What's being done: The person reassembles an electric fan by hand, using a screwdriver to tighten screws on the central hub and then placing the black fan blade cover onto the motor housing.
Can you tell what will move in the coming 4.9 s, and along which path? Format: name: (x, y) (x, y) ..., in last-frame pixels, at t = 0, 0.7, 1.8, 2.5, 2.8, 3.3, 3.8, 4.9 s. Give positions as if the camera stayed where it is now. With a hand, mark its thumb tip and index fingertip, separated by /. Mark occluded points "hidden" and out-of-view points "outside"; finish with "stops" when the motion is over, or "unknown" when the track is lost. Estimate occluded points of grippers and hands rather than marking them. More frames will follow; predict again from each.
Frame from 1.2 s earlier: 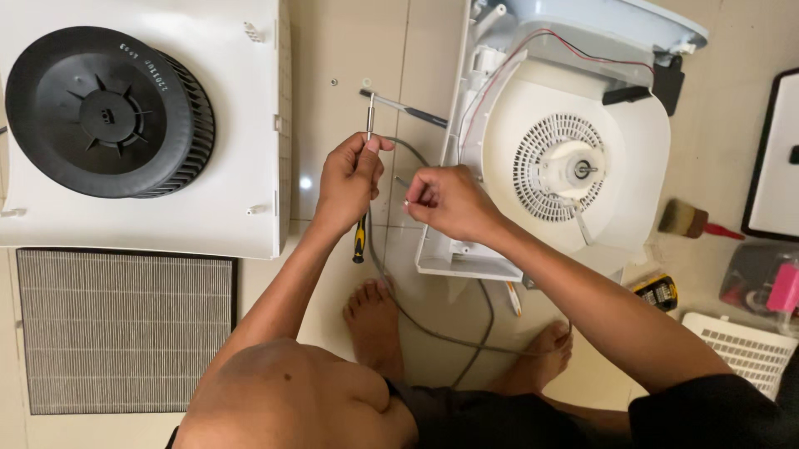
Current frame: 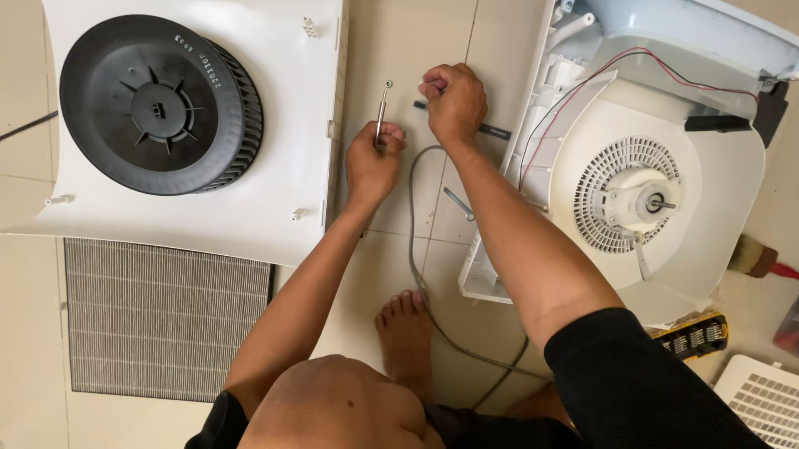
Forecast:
yellow and black screwdriver: (373, 175) (451, 192) (571, 198) (579, 199) (584, 199) (575, 198) (578, 200) (486, 166)
small metal washer: (427, 84) (561, 151) (658, 192) (669, 185) (668, 187) (655, 187) (640, 188) (648, 187)
left hand: (395, 133)/(399, 130) (498, 159)/(501, 165) (628, 176)/(622, 178) (641, 182)/(627, 182) (641, 181)/(630, 180) (629, 170)/(618, 178) (634, 176)/(628, 178) (521, 129)/(541, 105)
right hand: (427, 88)/(428, 82) (546, 159)/(559, 150) (655, 187)/(652, 183) (665, 195)/(672, 178) (667, 197)/(671, 185) (654, 193)/(665, 187) (639, 204)/(655, 190) (467, 231)/(465, 203)

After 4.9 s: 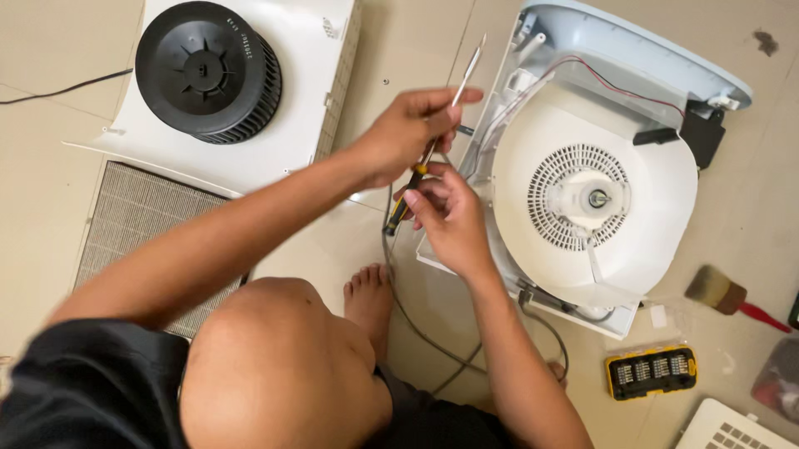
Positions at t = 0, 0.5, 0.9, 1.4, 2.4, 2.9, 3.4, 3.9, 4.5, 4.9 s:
yellow and black screwdriver: (434, 140) (391, 161) (395, 163) (390, 178) stops
round black fan impeller: (206, 72) (206, 72) (206, 72) (206, 72) (203, 64) (306, 24) (701, 115) (686, 187) (667, 186) (671, 188)
left hand: (463, 110)/(484, 98) (390, 161)/(395, 147) (392, 167)/(397, 154) (392, 181)/(395, 165) (173, 94)/(129, 73) (247, 42)/outside (623, 104)/outside (630, 172)/(691, 64) (632, 154)/(646, 76) (633, 156)/(656, 77)
right hand: (411, 194)/(415, 172) (379, 179)/(384, 167) (383, 180)/(390, 172) (394, 189)/(403, 182) (258, 83)/(271, 55) (402, 91)/(417, 84) (763, 210)/(762, 165) (692, 265)/(723, 226) (687, 278)/(683, 259) (680, 277)/(697, 243)

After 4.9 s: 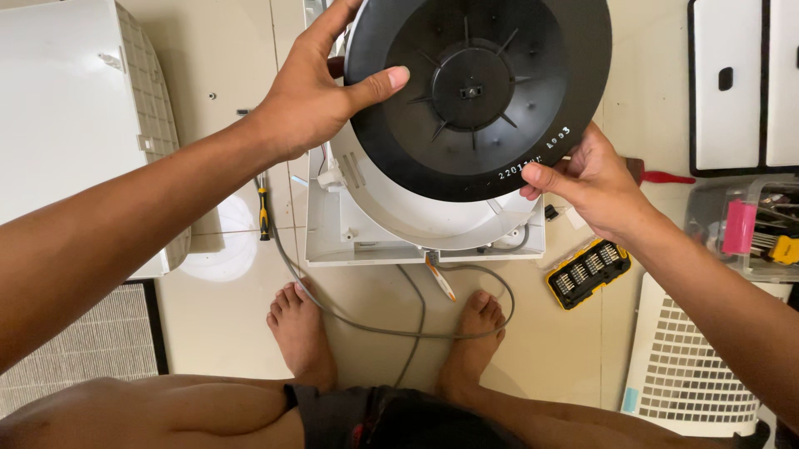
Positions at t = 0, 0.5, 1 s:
left hand: (402, 80)/outside (406, 81)/outside (396, 61)/(384, 9)
right hand: (527, 168)/(537, 126) (525, 175)/(534, 133) (537, 166)/(528, 151)

